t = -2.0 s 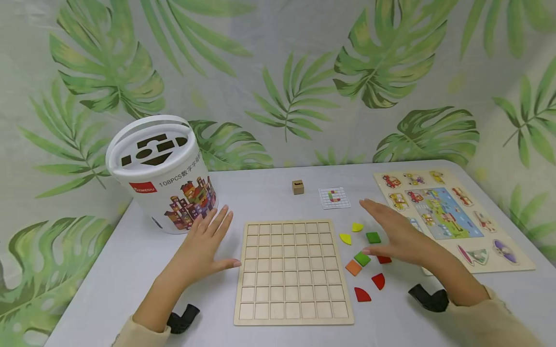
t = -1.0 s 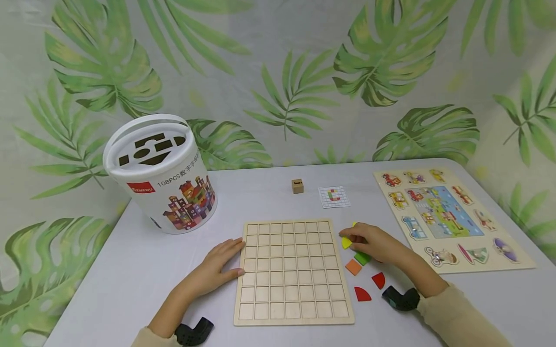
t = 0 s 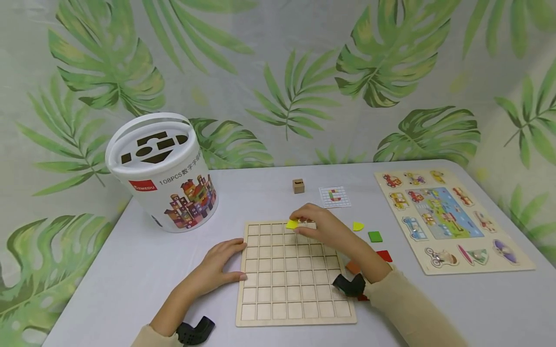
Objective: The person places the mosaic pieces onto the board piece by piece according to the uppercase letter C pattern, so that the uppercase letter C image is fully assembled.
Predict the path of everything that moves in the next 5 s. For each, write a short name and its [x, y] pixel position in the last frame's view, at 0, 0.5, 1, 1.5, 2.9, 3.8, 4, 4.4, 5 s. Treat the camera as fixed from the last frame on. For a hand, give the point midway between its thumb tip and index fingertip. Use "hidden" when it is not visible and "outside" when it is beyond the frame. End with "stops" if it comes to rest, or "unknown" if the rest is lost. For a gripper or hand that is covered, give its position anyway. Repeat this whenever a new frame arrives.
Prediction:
yellow quarter-circle tile: [292, 225] [277, 237] stops
red square tile: [384, 256] [384, 256] [384, 256] [384, 256] [384, 257] [312, 228] [298, 229] [292, 237] [289, 238]
right hand: [297, 226] [280, 237] [281, 239] [296, 227] [384, 258] [315, 230] [301, 231] [293, 237] [293, 238]

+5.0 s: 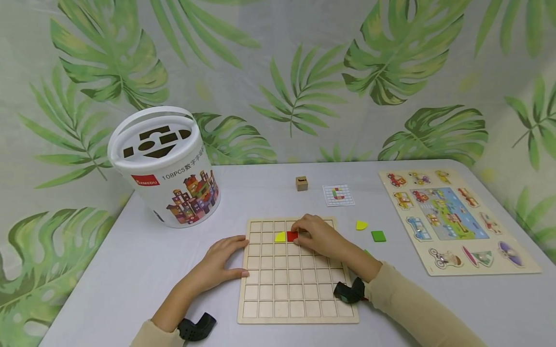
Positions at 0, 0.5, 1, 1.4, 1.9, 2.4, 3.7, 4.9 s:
yellow quarter-circle tile: [361, 225] [361, 225] [361, 225] [361, 226] [359, 228] [347, 224] [303, 237] [304, 236]
right hand: [296, 236] [314, 224] [358, 222] [361, 226] [359, 228] [347, 222] [306, 236] [375, 236]

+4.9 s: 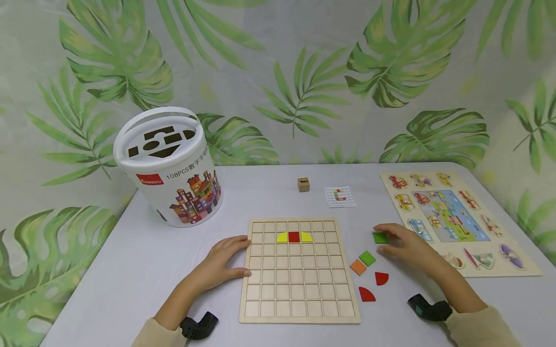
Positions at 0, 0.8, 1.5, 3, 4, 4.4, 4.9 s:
green square tile: [380, 237] [361, 231] [291, 236] [281, 248] stops
green square tile: [367, 258] [367, 258] [367, 258] hidden [368, 258] [365, 254] [324, 246]
right hand: [376, 237] [362, 232] [294, 236] [299, 236] [369, 257] [366, 255] [326, 247]

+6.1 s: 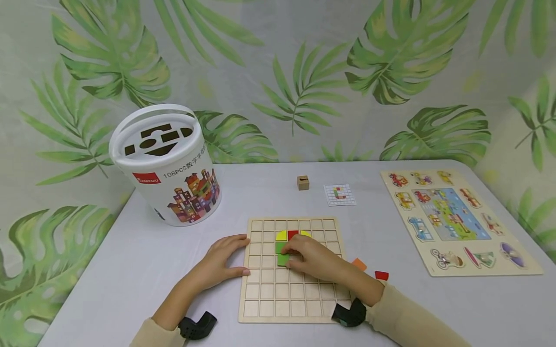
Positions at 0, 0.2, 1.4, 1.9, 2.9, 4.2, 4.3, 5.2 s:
red quarter-circle tile: [366, 293] [366, 293] [366, 293] [365, 293] [347, 277] [282, 273] stops
right hand: [287, 258] [285, 260] [365, 263] [365, 293] [349, 272] [284, 272] [285, 273] [322, 260]

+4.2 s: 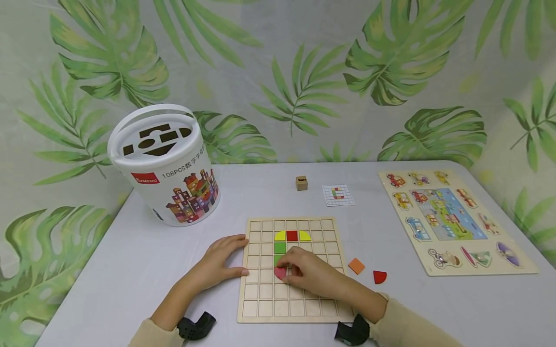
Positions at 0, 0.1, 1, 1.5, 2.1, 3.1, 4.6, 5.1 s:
orange square tile: [356, 266] [356, 266] [356, 266] [356, 266] [353, 260] [295, 274] stops
right hand: [283, 272] [283, 273] [321, 260] [355, 265] [357, 261] [300, 274] [374, 274] [375, 274]

